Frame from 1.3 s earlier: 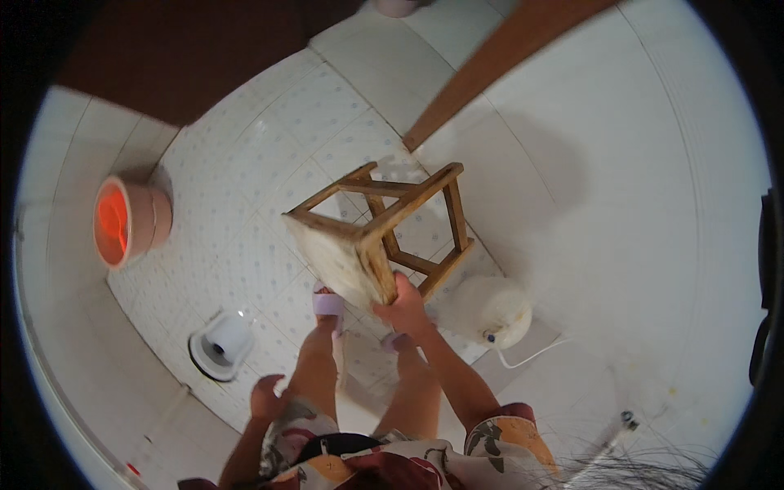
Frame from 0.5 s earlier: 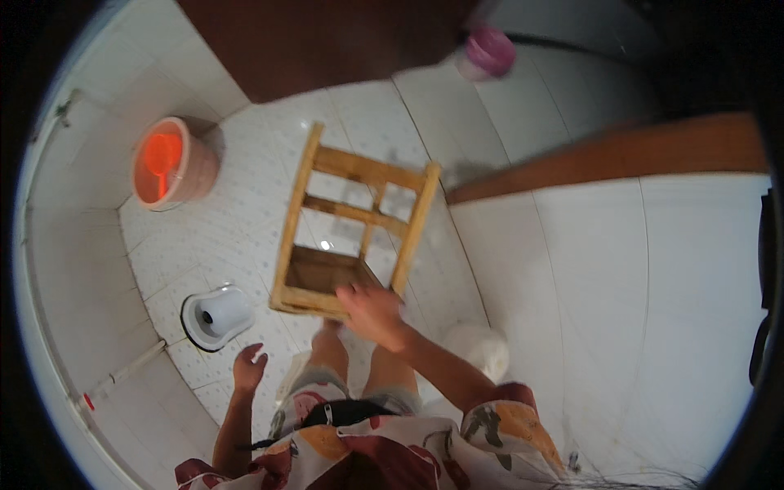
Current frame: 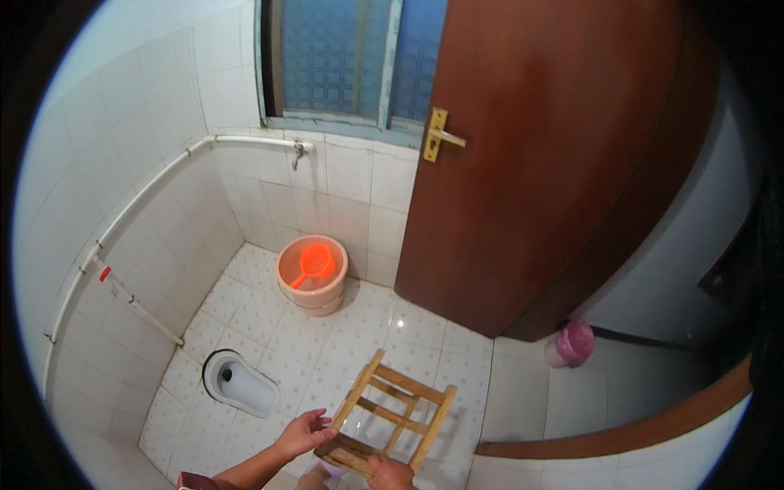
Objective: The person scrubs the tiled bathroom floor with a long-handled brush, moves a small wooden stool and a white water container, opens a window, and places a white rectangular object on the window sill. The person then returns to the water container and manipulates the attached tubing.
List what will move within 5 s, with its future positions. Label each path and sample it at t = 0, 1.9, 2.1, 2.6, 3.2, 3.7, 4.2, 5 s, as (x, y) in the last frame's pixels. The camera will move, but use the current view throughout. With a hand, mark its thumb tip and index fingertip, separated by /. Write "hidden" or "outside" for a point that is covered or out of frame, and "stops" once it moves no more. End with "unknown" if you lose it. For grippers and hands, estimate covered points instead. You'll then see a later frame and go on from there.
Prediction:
small wooden stool: (386, 419) (197, 354) (196, 328) (195, 318) (194, 306) (219, 271) (222, 261) (204, 186)
blue patterned sliding window pane: (331, 55) (331, 55) (331, 55) (331, 55) (318, 25) (338, 35) (363, 41) (377, 37)
left hand: (332, 429)/(320, 410) (204, 378)/(208, 391) (200, 327)/(202, 338) (197, 308)/(197, 323) (210, 323)/(209, 341) (215, 287)/(216, 300) (226, 282)/(229, 284) (200, 202)/(192, 205)
right hand: (370, 467)/(374, 465) (309, 175)/(312, 176) (283, 157)/(292, 153) (268, 111)/(272, 107) (274, 107)/(273, 102) (300, 115)/(302, 114) (325, 120)/(327, 119) (260, 158)/(256, 152)

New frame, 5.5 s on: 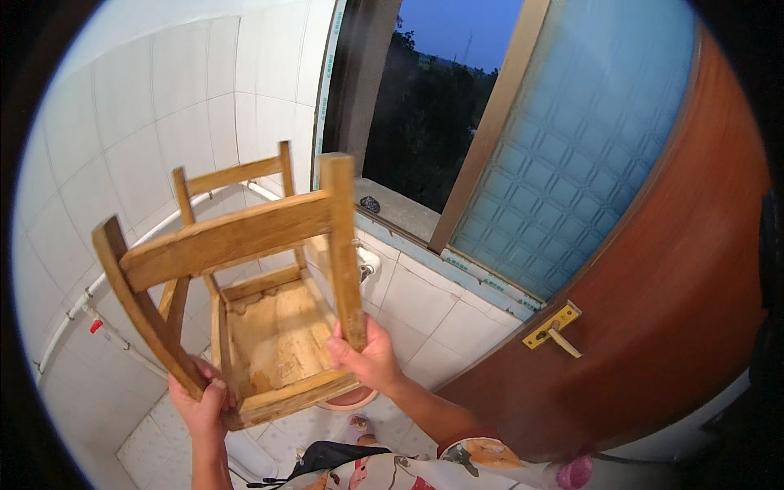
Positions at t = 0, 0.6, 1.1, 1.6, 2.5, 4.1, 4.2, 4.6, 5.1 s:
small wooden stool: (245, 288) (388, 128) (403, 139) (411, 117) hidden hidden hidden hidden hidden
left hand: (219, 382)/(203, 371) (194, 355)/(175, 317) (190, 391)/(183, 378) (214, 348)/(208, 334) (231, 350)/(225, 340) outside outside outside outside
right hand: (332, 340)/(338, 333) (429, 164)/(436, 170) (424, 174)/(431, 181) (420, 159)/(426, 164) (321, 202)/(330, 179) (316, 399)/(305, 384) (317, 413)/(305, 398) (346, 428)/(338, 417) (343, 424)/(342, 420)

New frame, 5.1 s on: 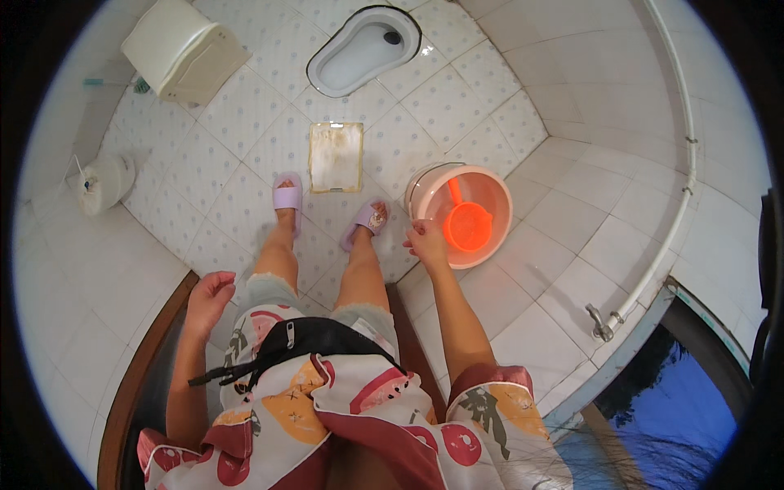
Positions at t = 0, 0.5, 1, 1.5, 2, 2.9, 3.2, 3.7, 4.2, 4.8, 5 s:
blue patterned sliding window pane: (588, 459) (588, 459) (588, 459) (588, 459) (588, 459) (588, 459) (588, 459) (588, 459) (588, 459) (575, 480) (572, 416)
white rectangular sheet with yellow edges: (336, 157) (336, 157) (332, 157) (330, 146) (371, 124) (668, 373) (670, 376) (669, 407) (667, 422) hidden hidden
left hand: (228, 288)/(230, 278) (227, 312)/(226, 300) (235, 305)/(227, 296) (248, 301)/(238, 293) (223, 287)/(222, 274) (231, 157)/(237, 145) (260, 155)/(265, 137) (267, 192)/(270, 166) (247, 206)/(251, 188) (247, 207)/(245, 187) (233, 244)/(230, 227)
right hand: (409, 232)/(412, 225) (376, 200)/(378, 199) (352, 189)/(367, 191) (340, 183)/(342, 180) (401, 188)/(400, 165) (620, 390)/(620, 387) (639, 380)/(636, 379) (674, 354)/(670, 343) (620, 444)/(623, 462) (600, 431)/(606, 438) (595, 442)/(601, 445)

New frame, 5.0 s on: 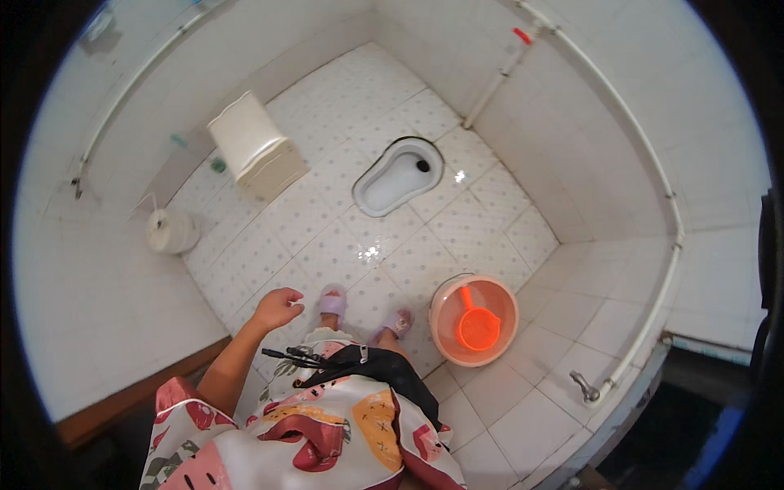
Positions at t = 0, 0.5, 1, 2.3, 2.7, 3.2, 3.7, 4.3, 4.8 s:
left hand: (303, 308)/(301, 298) (313, 312)/(311, 301) (303, 322)/(301, 311) (247, 350)/(249, 347) (219, 325)/(222, 323) (203, 329)/(205, 330) (201, 330)/(202, 330) (190, 307)/(194, 310) (218, 253)/(222, 257)
right hand: outside (644, 454)/(653, 465) (681, 390)/(690, 411) (418, 247)/(424, 243) (429, 245)/(437, 234) (286, 142)/(288, 135) (234, 168)/(236, 165) (195, 164)/(197, 163) (165, 195)/(165, 197)

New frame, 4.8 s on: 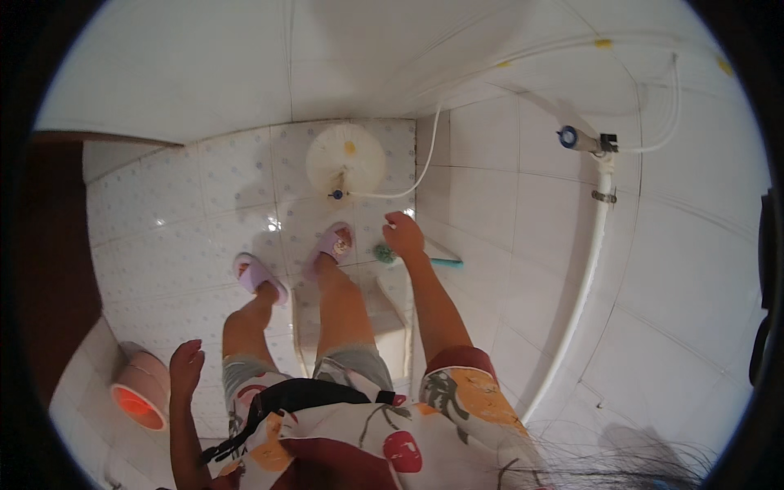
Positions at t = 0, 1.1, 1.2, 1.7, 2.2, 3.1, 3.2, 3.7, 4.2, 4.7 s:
white plastic-wrapped water tank: (345, 164) (343, 162) (342, 163) (340, 165) (349, 158) (347, 167) (348, 167) (344, 159) (345, 167) (329, 203)
left hand: (198, 355)/(197, 343) (229, 335)/(217, 320) (228, 331)/(216, 318) (235, 321)/(218, 307) (236, 313)/(218, 306) (252, 332)/(244, 320) (260, 323)/(254, 311) (288, 281)/(289, 270) (293, 275)/(295, 265) (312, 246)/(308, 231)
right hand: (386, 224)/(387, 215) (366, 182)/(362, 172) (367, 181)/(363, 173) (367, 182)/(362, 174) (360, 174)/(359, 167) (393, 180)/(395, 169) (394, 185)/(395, 174) (349, 167)/(355, 149) (352, 176)/(352, 165) (326, 229)/(323, 227)

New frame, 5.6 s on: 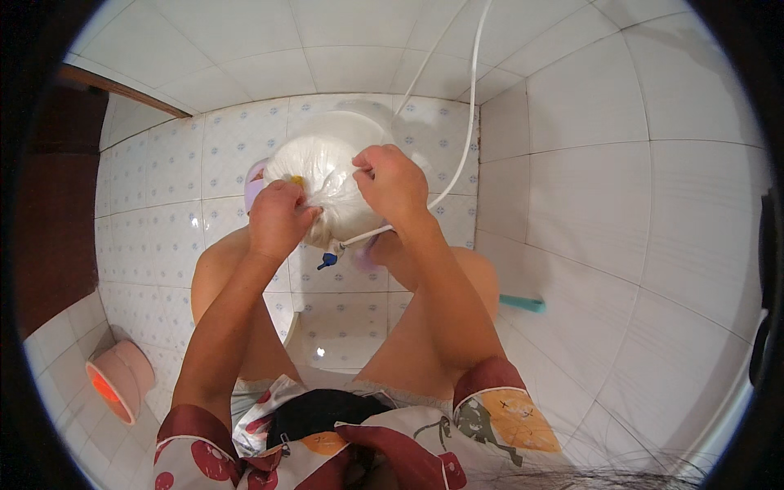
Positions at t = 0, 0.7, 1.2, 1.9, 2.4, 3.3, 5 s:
white plastic-wrapped water tank: (331, 178) (327, 164) (333, 173) (331, 174) (329, 173) (344, 165) (329, 173)
left hand: (313, 212)/(298, 204) (311, 204)/(291, 202) (317, 210)/(299, 204) (323, 209)/(303, 207) (324, 211)/(303, 211) (302, 202)/(294, 212) (309, 203)/(309, 218)
right hand: (357, 175)/(358, 163) (339, 189)/(325, 165) (333, 180)/(337, 173) (338, 185)/(347, 179) (347, 170)/(368, 184) (317, 182)/(321, 190) (331, 202)/(349, 213)

